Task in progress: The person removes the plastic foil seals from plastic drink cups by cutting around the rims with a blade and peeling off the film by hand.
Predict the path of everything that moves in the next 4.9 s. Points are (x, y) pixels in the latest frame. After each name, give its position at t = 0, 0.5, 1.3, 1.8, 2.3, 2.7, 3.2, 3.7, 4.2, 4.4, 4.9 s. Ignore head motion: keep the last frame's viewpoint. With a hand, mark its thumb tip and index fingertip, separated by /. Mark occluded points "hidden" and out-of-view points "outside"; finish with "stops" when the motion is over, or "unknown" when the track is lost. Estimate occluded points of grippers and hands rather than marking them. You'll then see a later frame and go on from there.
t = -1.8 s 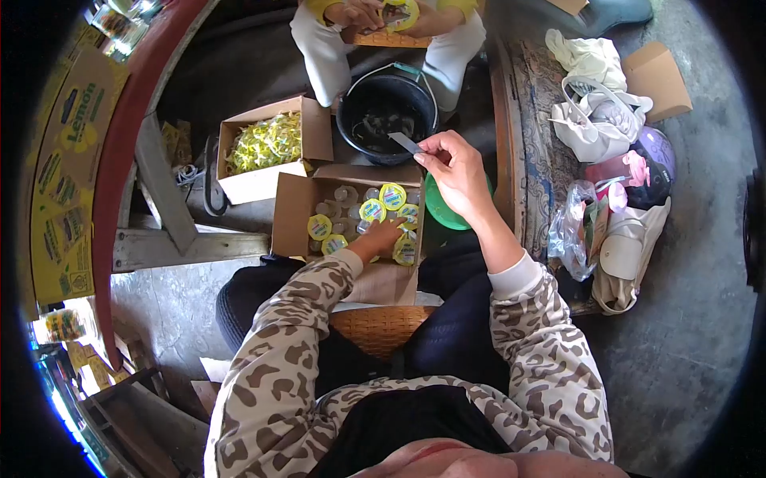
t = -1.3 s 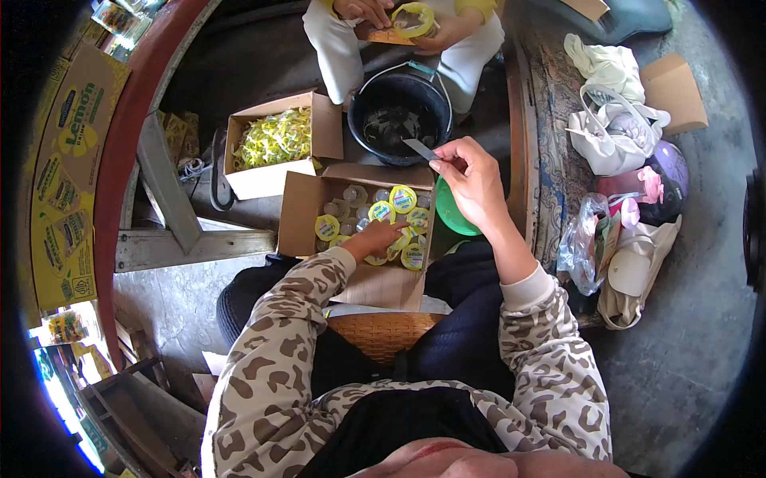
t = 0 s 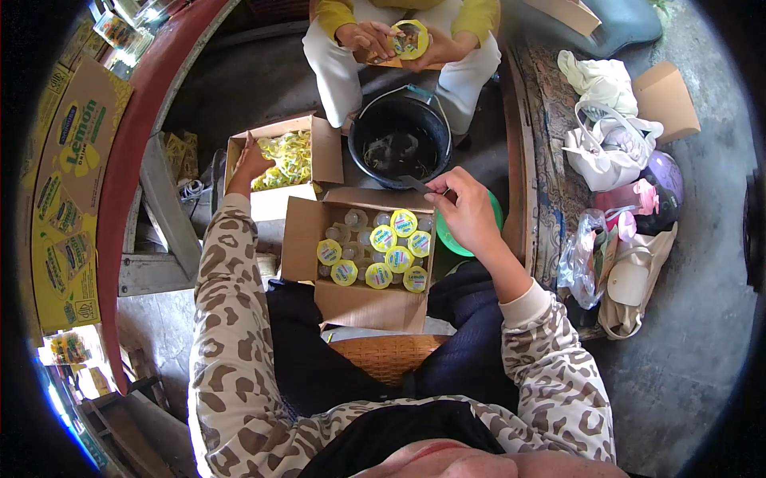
small metal blade: (415, 184) (408, 191) (384, 200) (376, 228) (369, 237) (377, 239) (375, 223) (384, 214) (394, 210) (384, 222) (386, 217)
clear plastic cup with yellow foil rim: hidden (307, 143) (336, 220) (337, 222) (345, 233) (350, 234) (346, 229) (360, 233) (372, 221) (365, 218) (367, 230)
left hand: (274, 165)/(254, 134) (328, 164)/(306, 129) (360, 242)/(331, 200) (370, 236)/(333, 209) (374, 242)/(344, 222) (376, 243)/(349, 228) (376, 241)/(348, 220) (379, 251)/(354, 210) (368, 241)/(355, 201) (325, 214)/(346, 207) (345, 214)/(372, 213)
right hand: (430, 198)/(433, 189) (423, 205)/(425, 197) (401, 214)/(401, 209) (392, 235)/(393, 237) (389, 246)/(388, 248) (389, 244)/(389, 242) (388, 238)/(393, 237) (392, 232)/(394, 220) (407, 222)/(407, 213) (401, 230)/(403, 221) (399, 231)/(402, 221)

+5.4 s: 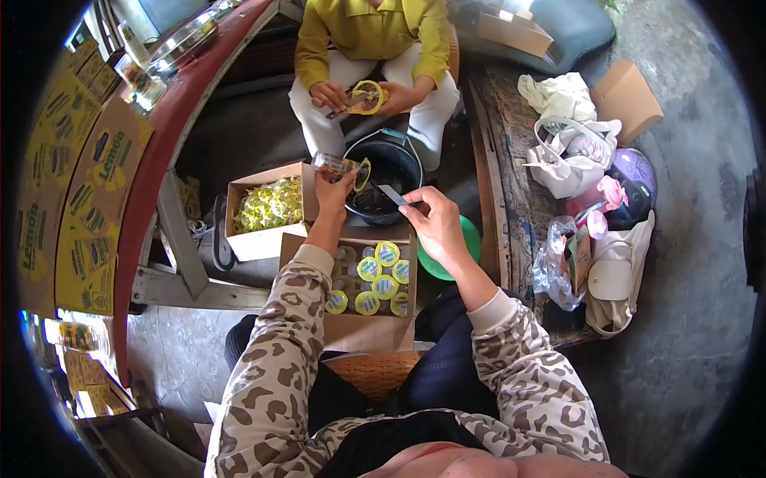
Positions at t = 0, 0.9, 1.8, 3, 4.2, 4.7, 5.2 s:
small metal blade: (393, 195) (370, 214) (357, 227) (362, 249) (365, 246) (367, 250) (364, 241)
clear plastic cup with yellow foil rim: (341, 170) (350, 227) (339, 247) (346, 253) (354, 269) stops
left hand: (353, 169)/(336, 164) (326, 217)/(346, 216) (364, 268)/(342, 228) (354, 262)/(350, 255) (359, 274)/(360, 265) stops
right hand: (402, 207)/(406, 199) (383, 223)/(383, 213) (366, 242)/(366, 236) (376, 260)/(374, 254) (375, 263)/(375, 256) (374, 267)/(373, 259) (372, 254)/(375, 251)

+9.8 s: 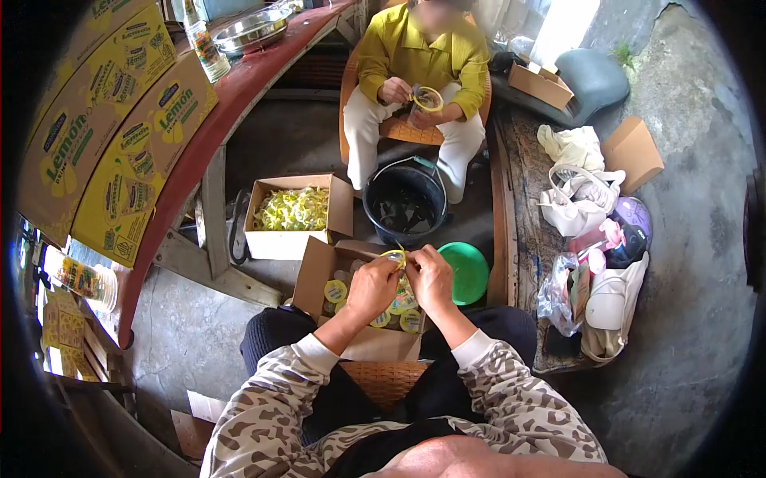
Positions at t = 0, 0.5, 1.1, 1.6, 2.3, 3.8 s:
clear plastic cup with yellow foil rim: (395, 270) (389, 264) (388, 262) (385, 258) (388, 262) (388, 264)
left hand: (399, 271)/(399, 262) (387, 260)/(386, 252) (388, 258)/(387, 252) (389, 261)/(388, 250) (388, 263)/(389, 253) (386, 257)/(385, 251)

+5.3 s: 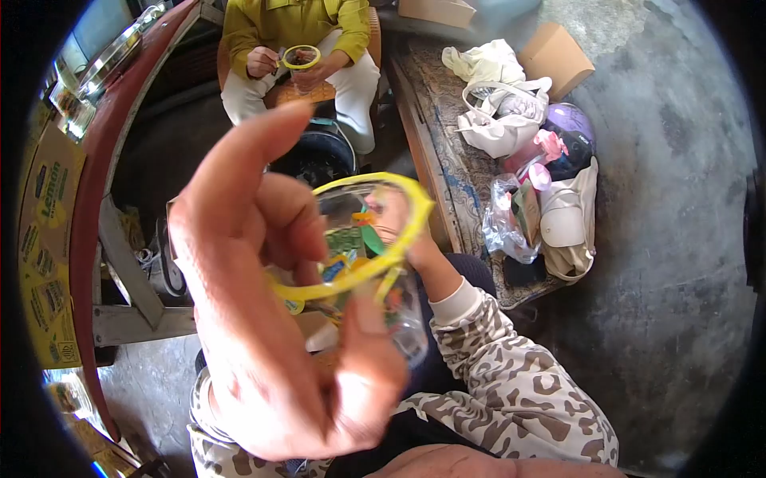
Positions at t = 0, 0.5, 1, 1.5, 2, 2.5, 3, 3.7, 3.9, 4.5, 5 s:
small metal blade: hidden hidden (358, 201) (312, 233) (306, 236) (309, 232) (312, 231) (311, 226) (316, 227) (307, 233) (317, 223)
clear plastic cup with yellow foil rim: (357, 261) (323, 241) (309, 234) (293, 241) (295, 246) (296, 243) (300, 243) (298, 242) (309, 248) (295, 239) (310, 246)
left hand: (336, 299)/(272, 134) (419, 375)/(338, 166) (307, 243)/(281, 189) (296, 239)/(291, 239) (300, 245)/(298, 241) (301, 244)/(298, 236) (306, 247)/(304, 241) (298, 245)/(298, 240) (309, 250)/(308, 240) (295, 244)/(292, 238) (308, 249)/(306, 240)
right hand: (372, 211)/(372, 205) (364, 217)/(374, 205) (370, 212)/(372, 206) (326, 245)/(324, 238) (316, 250)/(313, 242) (320, 242)/(321, 238) (321, 241)/(319, 234) (323, 239)/(321, 234) (324, 238)/(321, 231) (319, 242)/(318, 236) (321, 232)/(323, 228)

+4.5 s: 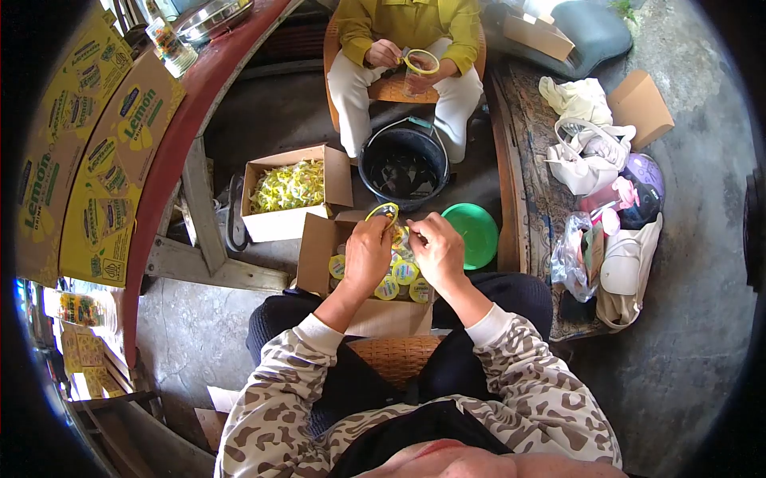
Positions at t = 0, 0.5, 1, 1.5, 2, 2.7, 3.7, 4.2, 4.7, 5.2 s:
small metal blade: (403, 222) (412, 216) (423, 213) (405, 210) (399, 213) (395, 227) (390, 229) (392, 229) (399, 219) (398, 225)
clear plastic cup with yellow foil rim: (389, 226) (403, 235) (390, 214) (368, 196) (372, 205) (362, 204) (365, 203) (365, 202) (377, 210) (363, 209)
left hand: (387, 230)/(386, 224) (400, 238)/(401, 229) (361, 203)/(369, 205) (356, 198)/(367, 197) (359, 205)/(372, 205) (353, 205)/(365, 202) (344, 205)/(361, 207) (354, 209)/(368, 210) (367, 212)/(381, 214) (359, 203)/(369, 204)
right hand: (412, 233)/(413, 228) (414, 225)/(417, 222) (430, 216)/(430, 211) (419, 224)/(415, 215) (413, 225)/(411, 221) (411, 234)/(408, 227) (406, 239)/(403, 228) (405, 238)/(403, 229) (407, 234)/(405, 228) (411, 233)/(411, 231)

